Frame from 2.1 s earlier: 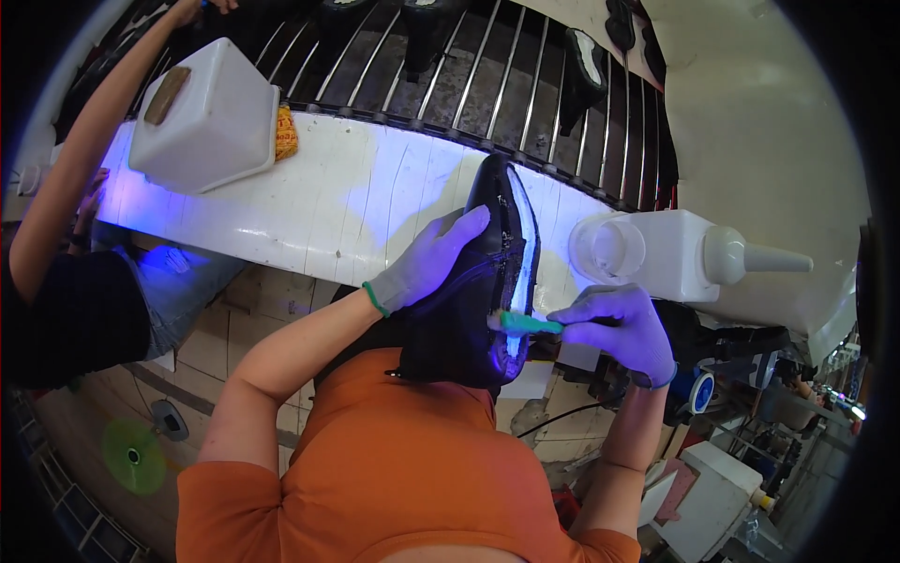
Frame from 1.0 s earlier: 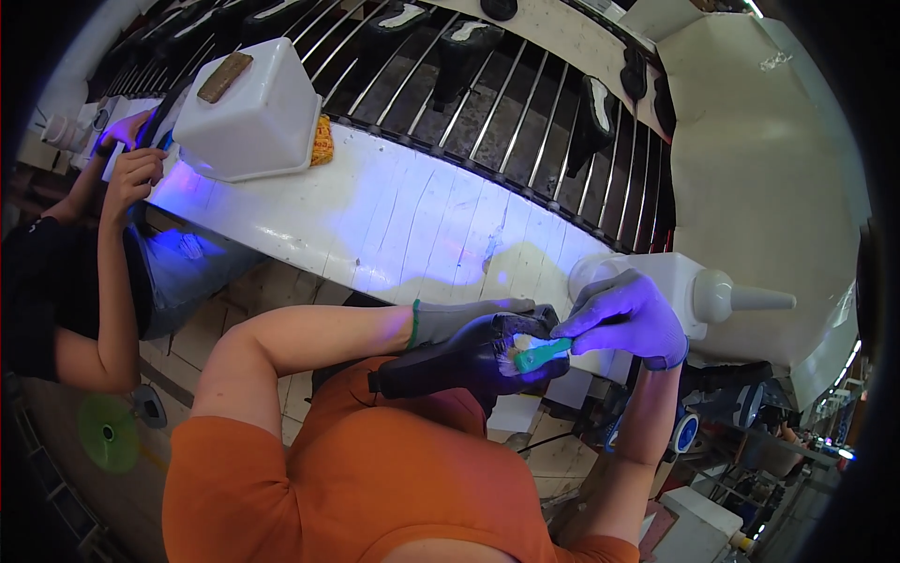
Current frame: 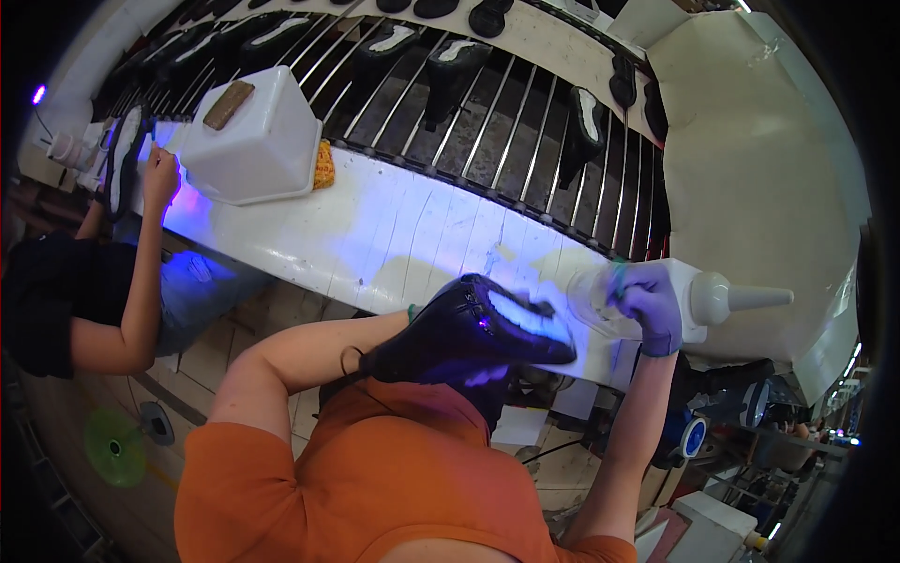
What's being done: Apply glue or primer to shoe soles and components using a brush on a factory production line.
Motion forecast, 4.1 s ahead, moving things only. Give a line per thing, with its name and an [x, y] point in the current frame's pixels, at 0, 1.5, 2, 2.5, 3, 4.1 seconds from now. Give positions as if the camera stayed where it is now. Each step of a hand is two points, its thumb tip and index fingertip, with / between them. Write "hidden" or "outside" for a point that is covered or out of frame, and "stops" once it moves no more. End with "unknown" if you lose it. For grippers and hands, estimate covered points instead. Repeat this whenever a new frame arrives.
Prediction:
black ankle boot: [471, 335] [433, 285] [446, 289] [453, 285] [466, 250] [511, 101]
green toothbrush: [617, 286] [542, 257] [509, 279] [515, 320] [598, 338] [645, 338]
left hand: [525, 329]/[533, 353] [451, 302]/[417, 255] [456, 296]/[430, 263] [467, 296]/[455, 259] [469, 246]/[463, 220] [372, 237]/[364, 201]
right hand: [612, 303]/[599, 293] [531, 294]/[534, 280] [515, 315]/[517, 297] [525, 353]/[530, 326] [578, 355]/[602, 347] [485, 117]/[505, 111]

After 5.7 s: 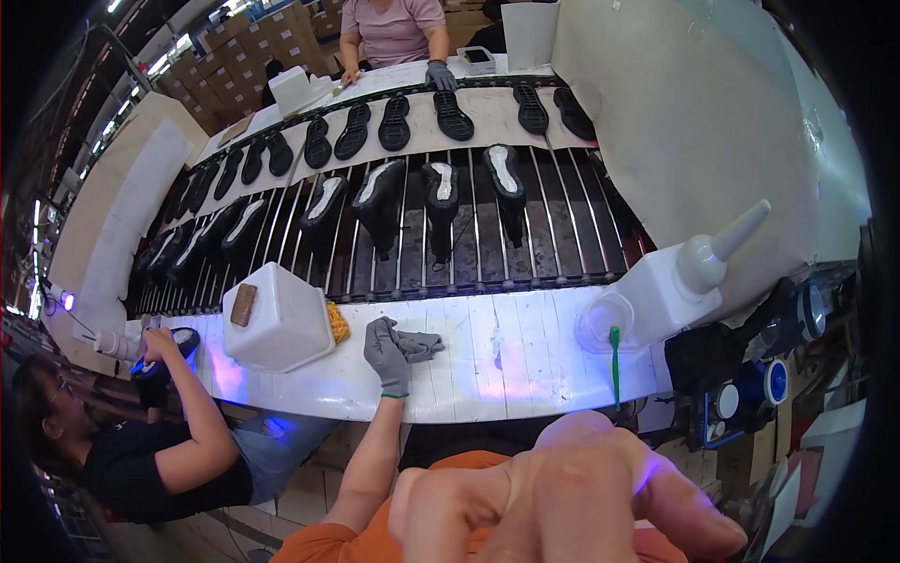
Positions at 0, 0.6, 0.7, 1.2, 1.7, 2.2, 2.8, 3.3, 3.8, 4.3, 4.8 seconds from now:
right hand: [748, 557]/outside [784, 533]/outside [782, 536]/outside unknown

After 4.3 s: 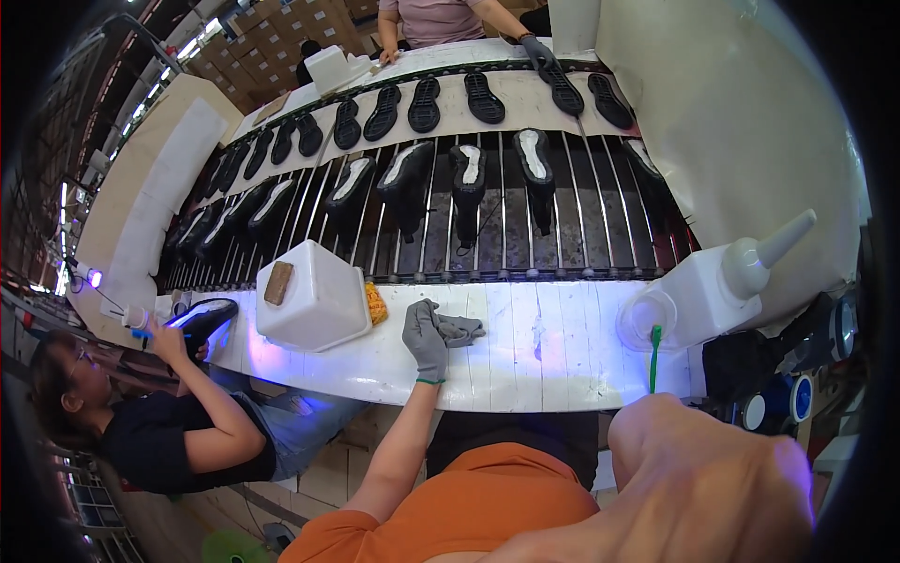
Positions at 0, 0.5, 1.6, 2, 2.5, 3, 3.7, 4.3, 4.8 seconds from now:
loose grey work glove: [460, 329] [459, 329] [463, 330] [462, 330] [483, 361] [513, 343] hidden hidden hidden
left hand: [422, 305]/[435, 306] [422, 305]/[435, 308] [422, 304]/[435, 308] [422, 304]/[435, 309] [454, 297]/[465, 290] [501, 296]/[508, 288] [421, 295]/[429, 294] [435, 286]/[444, 288] [417, 292]/[426, 295]

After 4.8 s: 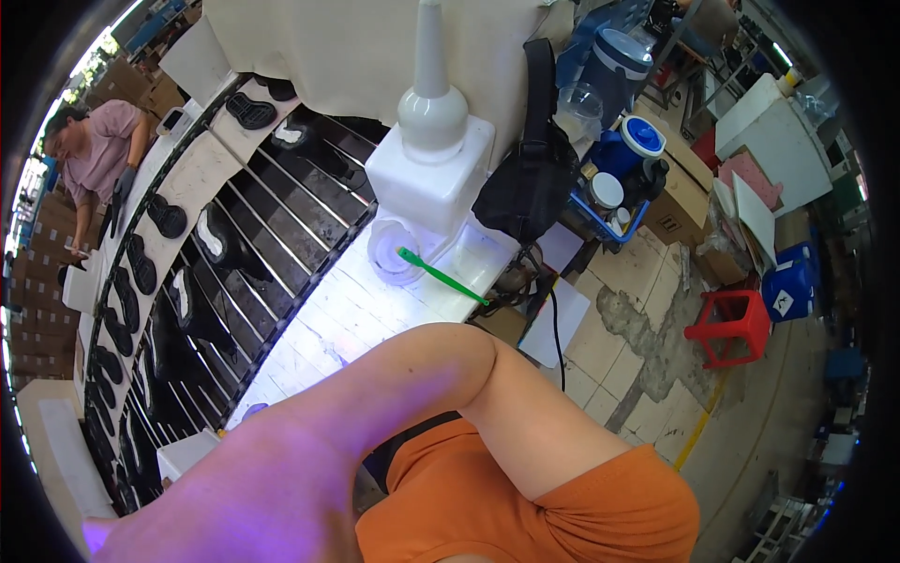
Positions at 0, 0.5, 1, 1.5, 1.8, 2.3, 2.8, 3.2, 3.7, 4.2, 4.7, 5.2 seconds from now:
brown rubber block: [179, 495] [179, 495] [179, 495] [179, 495] [179, 495] [179, 495] [179, 495] [179, 495] [175, 512] [267, 405] [271, 396] [245, 380]
black bag with strap: [527, 190] [527, 190] [527, 190] [546, 171] [561, 151] [599, 108] [530, 188] [506, 204] [500, 214] stops
loose grey work glove: hidden hidden [344, 432] [373, 422] [376, 422] [375, 422] [367, 457] [248, 487] outside [312, 473] [318, 460] [300, 456]
left hand: [233, 422]/[242, 415] [234, 439]/[243, 432] [276, 395]/[290, 389] [317, 379]/[331, 377] [321, 380]/[335, 377] [330, 382]/[342, 378] [318, 399]/[325, 390] [208, 467]/[205, 460] [178, 508]/[180, 522] [246, 426]/[253, 411] [250, 408]/[249, 398] [224, 393]/[229, 382]

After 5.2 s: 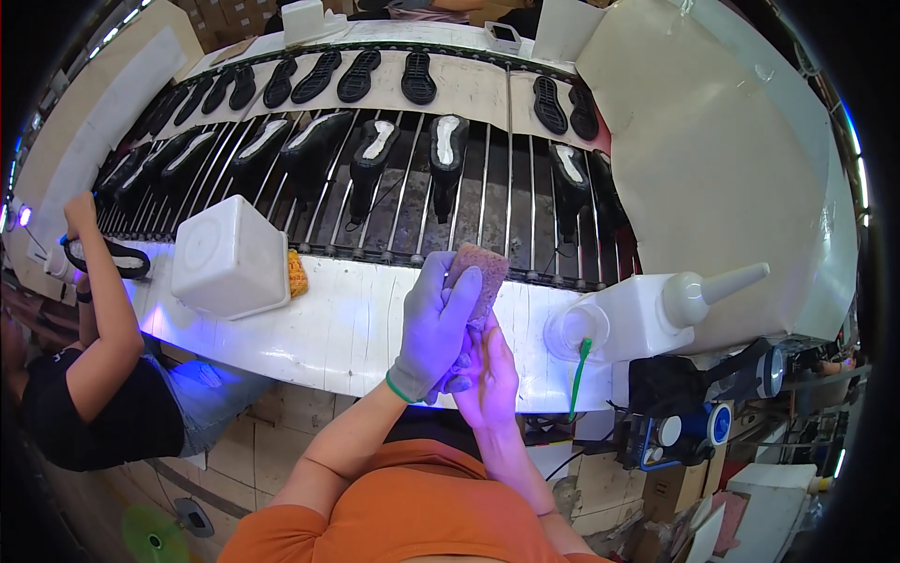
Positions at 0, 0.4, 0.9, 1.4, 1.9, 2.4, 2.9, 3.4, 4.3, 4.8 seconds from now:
brown rubber block: [475, 281] [498, 333] [469, 353] [428, 283] [434, 298] [438, 352] [446, 349] [426, 290] [443, 351] [343, 318]
loose grey work glove: [456, 376] [430, 367] [400, 357] [378, 341] [352, 322] [364, 339] [377, 357] [381, 347] [387, 330] [375, 369]
left hand: [473, 274]/[470, 268] [495, 345]/[488, 312] [469, 368]/[454, 342] [432, 285]/[409, 265] [435, 309]/[421, 287] [430, 365]/[425, 342] [454, 363]/[437, 342] [445, 305]/[423, 283] [441, 353]/[434, 333] [330, 312]/[331, 298]
right hand: [503, 327]/[466, 300] [526, 333]/[487, 294] [531, 327]/[458, 294] [494, 350]/[433, 322] [492, 374]/[448, 324] [495, 378]/[453, 318] unknown

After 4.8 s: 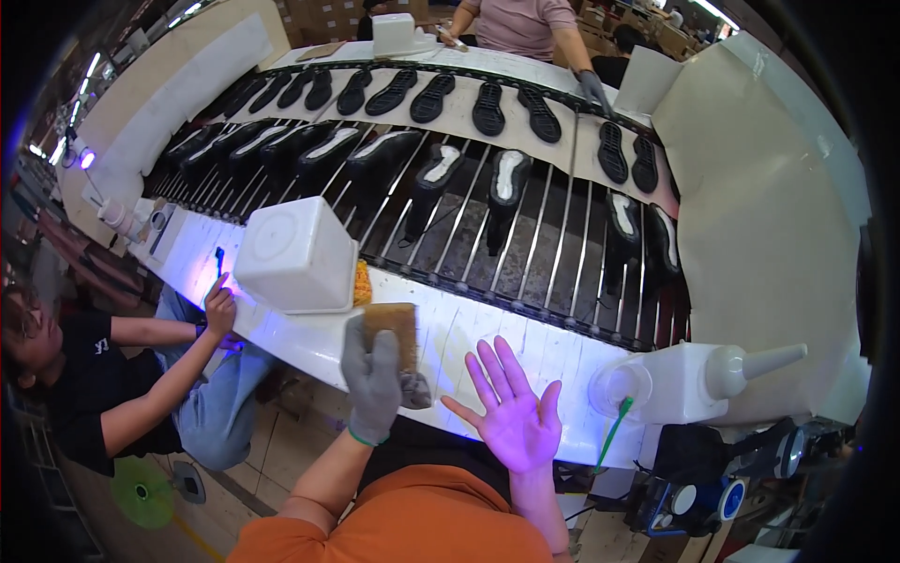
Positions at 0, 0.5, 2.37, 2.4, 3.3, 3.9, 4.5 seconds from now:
brown rubber block: [391, 335] [492, 362] [549, 421] [547, 422] [544, 394] [512, 379] [525, 352]
loose grey work glove: [413, 391] [470, 427] [427, 417] [427, 417] hidden hidden [484, 440]
left hand: [380, 327]/[384, 314] [474, 356]/[481, 346] [546, 449]/[523, 429] [547, 450]/[524, 429] [555, 418]/[546, 407] [521, 394]/[515, 386] [523, 364]/[519, 357]
right hand: [561, 379]/[498, 342] [501, 397]/[513, 349] [529, 425]/[551, 405] [533, 423]/[554, 406] [540, 377]/[551, 350] [505, 367]/[517, 339] [507, 401]/[508, 376]

